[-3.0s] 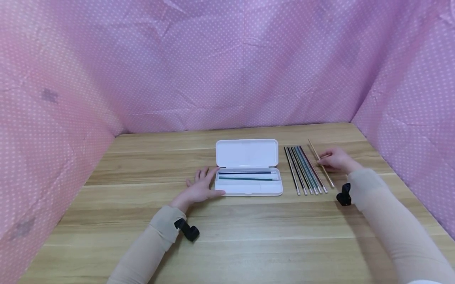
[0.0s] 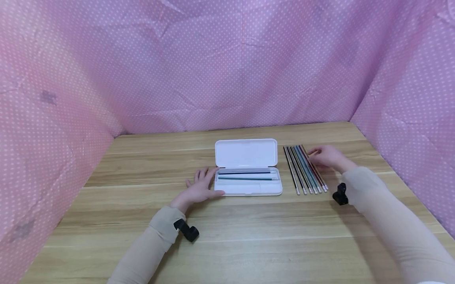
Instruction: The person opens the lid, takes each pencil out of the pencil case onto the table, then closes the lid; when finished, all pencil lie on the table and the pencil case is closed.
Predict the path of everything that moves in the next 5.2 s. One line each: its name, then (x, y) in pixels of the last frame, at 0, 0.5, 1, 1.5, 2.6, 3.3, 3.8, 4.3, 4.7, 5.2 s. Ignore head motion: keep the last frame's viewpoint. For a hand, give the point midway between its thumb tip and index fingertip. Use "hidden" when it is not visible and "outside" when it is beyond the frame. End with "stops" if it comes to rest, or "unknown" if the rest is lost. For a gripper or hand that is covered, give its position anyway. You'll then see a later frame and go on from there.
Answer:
teal pencil: (247, 178) (247, 178) (247, 178) (247, 178) (246, 177) (247, 174) (250, 149) (264, 145) (286, 148) (316, 153)
right hand: (308, 158) (279, 156) (254, 157) (243, 171) (246, 179) (246, 176) (249, 152) (265, 147) (286, 147) (315, 149)

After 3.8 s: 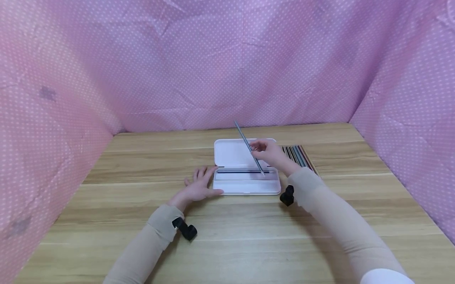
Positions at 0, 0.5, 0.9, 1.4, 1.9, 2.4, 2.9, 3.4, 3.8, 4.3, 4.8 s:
teal pencil: (250, 148) (263, 144) (285, 148) (315, 153) (321, 163) (320, 165) stops
right hand: (249, 151) (264, 147) (285, 147) (314, 149) (321, 161) (319, 164) (318, 165) (318, 166) (318, 165) (302, 164) (272, 171)

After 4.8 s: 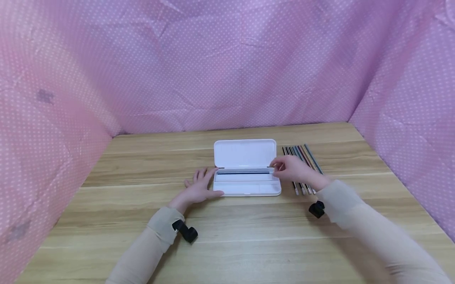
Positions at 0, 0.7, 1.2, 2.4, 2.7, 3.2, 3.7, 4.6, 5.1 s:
dark blue pencil: (246, 173) (246, 173) (245, 173) (246, 178) (246, 177) (245, 173) (243, 156) (276, 157) (318, 155)
right hand: (272, 172) (244, 173) (243, 177) (248, 179) (247, 178) (244, 174) (243, 158) (276, 157) (319, 153)

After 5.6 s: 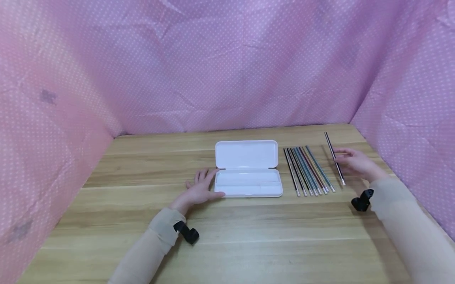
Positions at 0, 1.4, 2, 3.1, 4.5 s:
dark blue pencil: (335, 159) (328, 167) stops
right hand: (331, 158) (328, 167) (325, 167) (313, 157) (244, 176)

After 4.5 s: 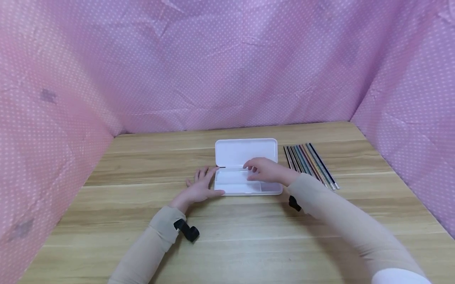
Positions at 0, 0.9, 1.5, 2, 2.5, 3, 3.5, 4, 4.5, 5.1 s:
yellow pencil: hidden hidden (248, 182) (249, 178) (253, 166) (268, 165) (294, 165) (318, 157) (333, 160) (334, 164)
right hand: (244, 175) (245, 183) (246, 183) (246, 179) (249, 167) (266, 165) (292, 163) (315, 156) (333, 157) (332, 162)

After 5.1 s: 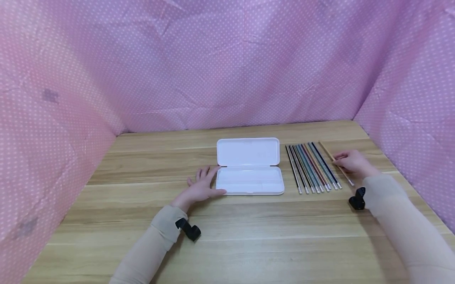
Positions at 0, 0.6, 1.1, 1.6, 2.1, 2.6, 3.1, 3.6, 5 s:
white pencil case with hinged lid: (249, 166) (249, 166) (249, 166) (249, 166) (249, 166) (249, 166) (250, 166) (250, 170) (247, 179)
right hand: (335, 161) (331, 162) (331, 163) (324, 154) (278, 139) (250, 144) (250, 146) (253, 155) (256, 184)

